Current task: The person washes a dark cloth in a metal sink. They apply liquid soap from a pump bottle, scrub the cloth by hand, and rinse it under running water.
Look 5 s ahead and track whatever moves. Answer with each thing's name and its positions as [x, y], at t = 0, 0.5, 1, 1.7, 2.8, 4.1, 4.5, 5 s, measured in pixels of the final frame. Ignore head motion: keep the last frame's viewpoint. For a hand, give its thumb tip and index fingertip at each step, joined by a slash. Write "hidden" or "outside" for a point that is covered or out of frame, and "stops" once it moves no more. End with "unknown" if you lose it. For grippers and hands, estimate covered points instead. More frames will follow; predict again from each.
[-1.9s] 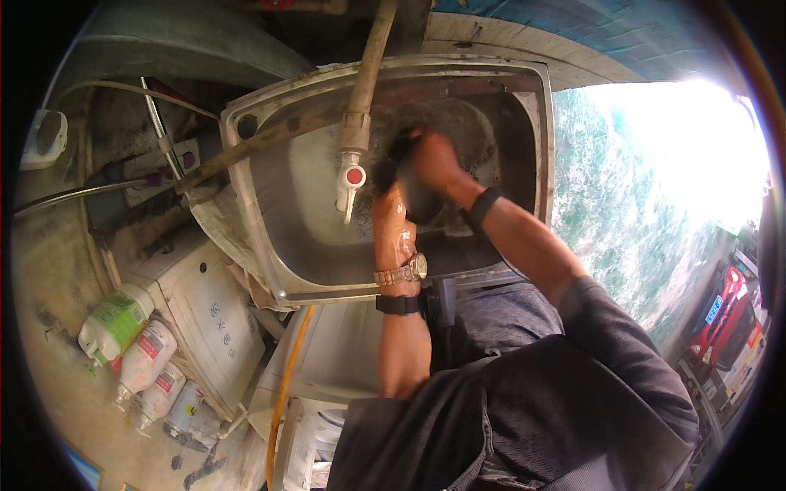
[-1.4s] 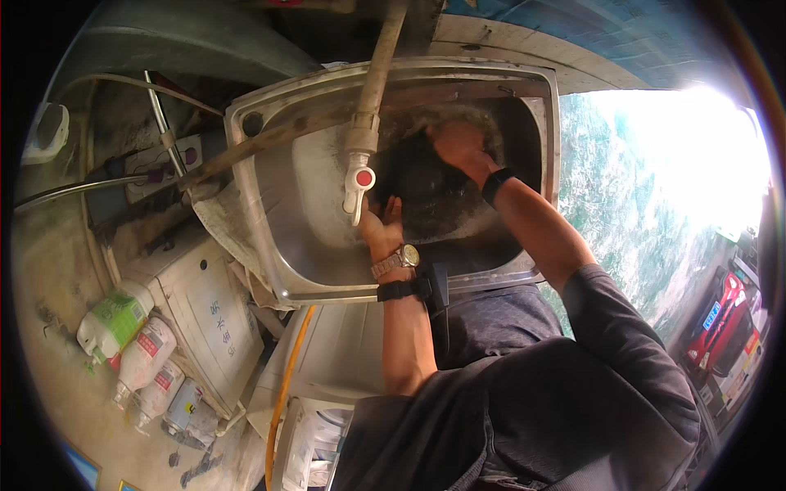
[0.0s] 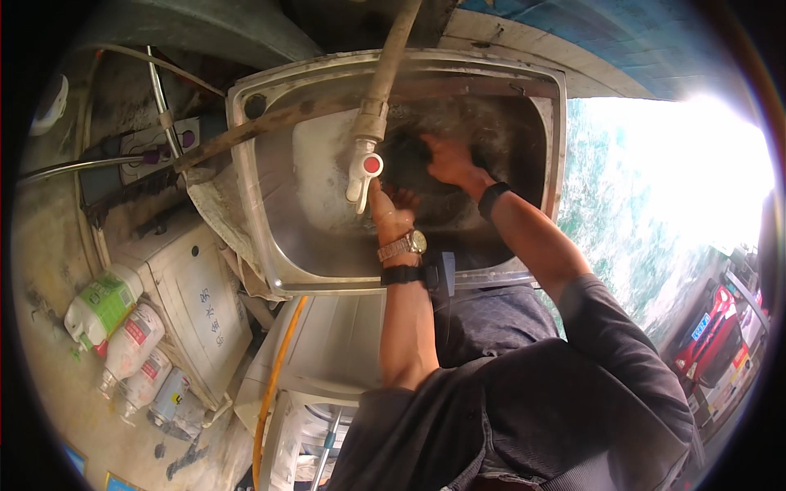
dark cloth: [420, 172] [410, 181] [392, 185] [384, 197] [374, 219] [341, 191] [392, 190] [411, 158]
left hand: [370, 177]/[388, 177] [394, 180]/[402, 177] [392, 187]/[401, 187] [355, 185]/[382, 174] [393, 223]/[371, 202] [339, 204]/[359, 198] [373, 193]/[388, 188] [397, 186]/[397, 172]
right hand: [429, 162]/[430, 135] [389, 155]/[392, 143] [393, 178]/[389, 164] [392, 205]/[388, 183] [383, 235]/[373, 208] [343, 229]/[346, 217] [401, 174]/[399, 166] [429, 134]/[436, 125]

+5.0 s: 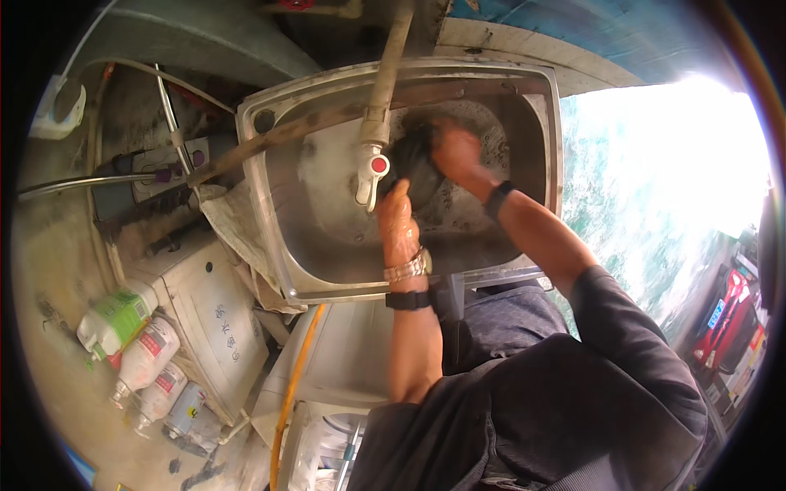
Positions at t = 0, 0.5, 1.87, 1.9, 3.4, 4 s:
dark cloth: [415, 166] [409, 195] [396, 200] [398, 199] [400, 191] [416, 201]
left hand: [404, 191]/[402, 179] [368, 181]/[388, 174] [399, 198]/[396, 192] [397, 193]/[396, 188] [376, 197]/[410, 197] [401, 205]/[409, 195]
right hand: [431, 142]/[437, 132] [395, 185]/[394, 167] [379, 189]/[397, 183] [379, 175]/[400, 172] [402, 193]/[407, 159] [413, 200]/[406, 162]

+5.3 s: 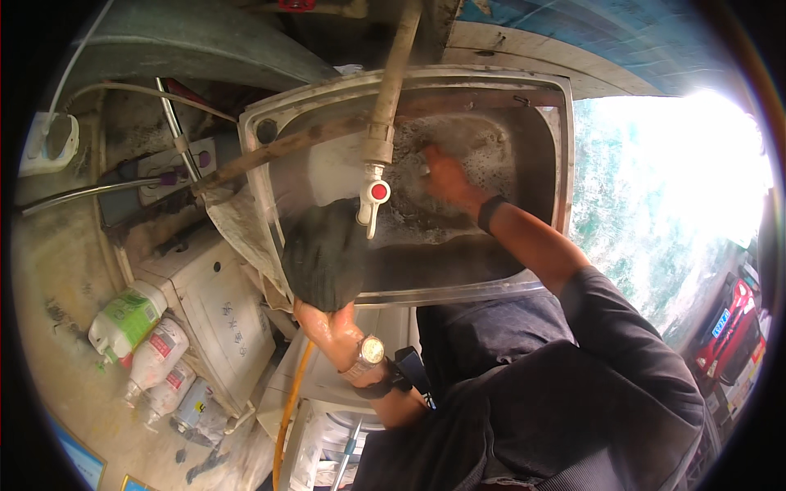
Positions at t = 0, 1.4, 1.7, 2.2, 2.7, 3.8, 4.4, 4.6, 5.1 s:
dark cloth: [325, 254] [353, 254] [353, 256] [350, 255] [347, 257] [349, 260] [340, 258] [337, 259] [323, 265]
round metal drain stopper: [426, 171] hidden hidden hidden [411, 174] [408, 172] [406, 170] [420, 135] [450, 210]
left hand: [336, 277]/[316, 256] [335, 265]/[338, 250] [331, 266]/[338, 252] [321, 264]/[333, 252] [321, 268]/[331, 250] [317, 272]/[327, 255] [314, 267]/[321, 251] [306, 272]/[314, 255] [300, 292]/[305, 272]
right hand: [423, 177]/[423, 152] [428, 184]/[414, 159] [424, 183]/[415, 168] [428, 187]/[417, 167] [425, 186]/[416, 170] [416, 184]/[407, 168] [414, 182]/[410, 174] [416, 157]/[419, 139] [462, 218]/[462, 207]

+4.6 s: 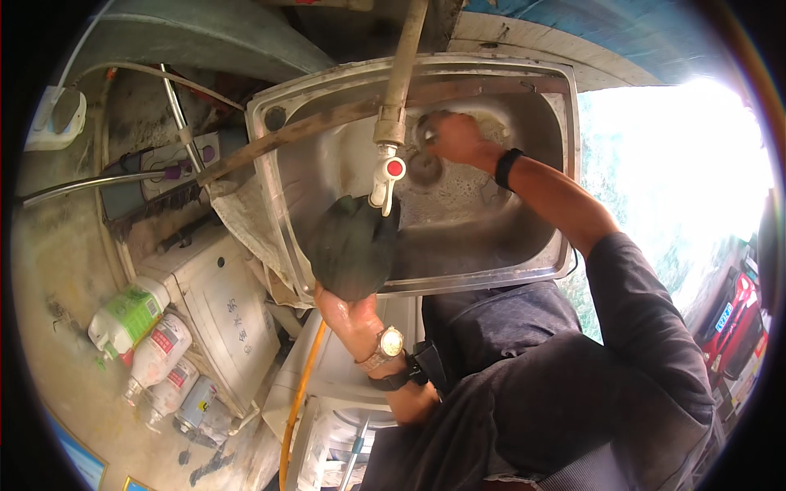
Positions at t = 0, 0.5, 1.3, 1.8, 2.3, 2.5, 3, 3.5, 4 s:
dark cloth: [352, 248] [339, 253] [329, 266] [329, 262] [335, 264] [340, 263] [394, 237] [407, 198] [410, 190]
round metal drain stopper: [431, 128] [461, 202] [426, 141] [447, 140] [427, 163] [426, 165] hidden hidden hidden
white tap handle with red cap: [392, 179] [392, 179] [392, 179] [392, 179] [392, 179] [392, 179] [392, 179] [410, 172] [420, 164]
left hand: [320, 262]/[329, 244] [316, 281]/[320, 261] [315, 298]/[303, 277] [301, 293]/[304, 271] [312, 292]/[307, 266] [313, 292]/[314, 266] [361, 248]/[372, 227] [403, 209]/[405, 198] [393, 208]/[394, 198]
right hand: [427, 149]/[430, 132] [473, 210]/[472, 199] [417, 153]/[421, 142] [447, 151]/[455, 140] [431, 172]/[429, 161] [432, 171]/[430, 163] [419, 169]/[412, 187] [406, 194]/[414, 155] [432, 177]/[417, 156]

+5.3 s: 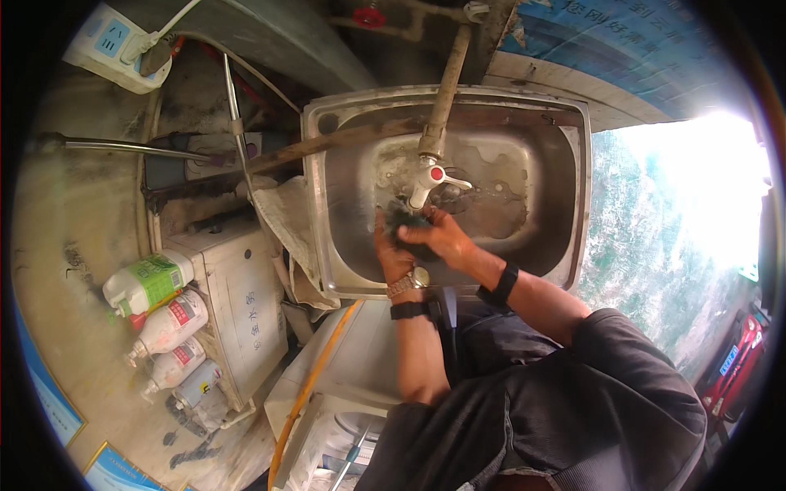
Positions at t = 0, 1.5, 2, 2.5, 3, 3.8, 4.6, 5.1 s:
dark cloth: [408, 228] [429, 222] [461, 228] [460, 208] [469, 205] [452, 209] [458, 222] [464, 215]
left hand: [381, 222]/[394, 208] [418, 212]/[432, 207] [430, 212]/[456, 208] [450, 201]/[462, 196] [454, 209]/[460, 196] [450, 216]/[450, 206] [438, 202]/[439, 197] [418, 211]/[428, 205]
right hand: [407, 232]/[407, 218] [424, 220]/[435, 204] [456, 235]/[460, 214] [464, 191]/[467, 184] [471, 168]/[473, 168] [440, 217]/[453, 216] [461, 188]/[467, 182] [475, 144]/[489, 140]

